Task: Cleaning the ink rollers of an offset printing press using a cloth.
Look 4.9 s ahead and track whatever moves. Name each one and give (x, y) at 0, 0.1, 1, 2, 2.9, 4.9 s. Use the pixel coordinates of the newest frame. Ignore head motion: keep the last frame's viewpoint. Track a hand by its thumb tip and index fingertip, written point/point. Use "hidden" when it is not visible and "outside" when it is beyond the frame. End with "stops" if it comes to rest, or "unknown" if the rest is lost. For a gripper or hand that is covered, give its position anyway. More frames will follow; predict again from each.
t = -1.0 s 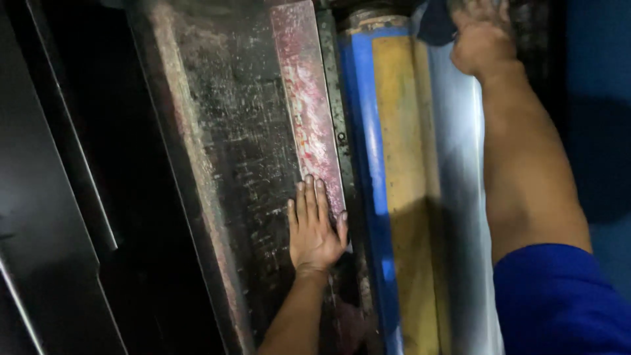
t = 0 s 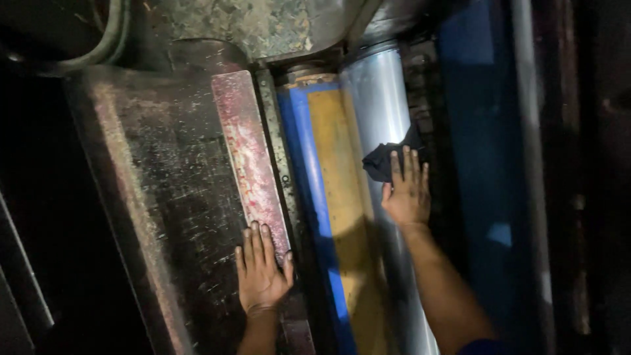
right hand: (387, 184)/(395, 152) (387, 184)/(396, 152) (386, 185)/(393, 153) (386, 186)/(394, 155) (385, 187)/(395, 155) (408, 313)/(418, 302)

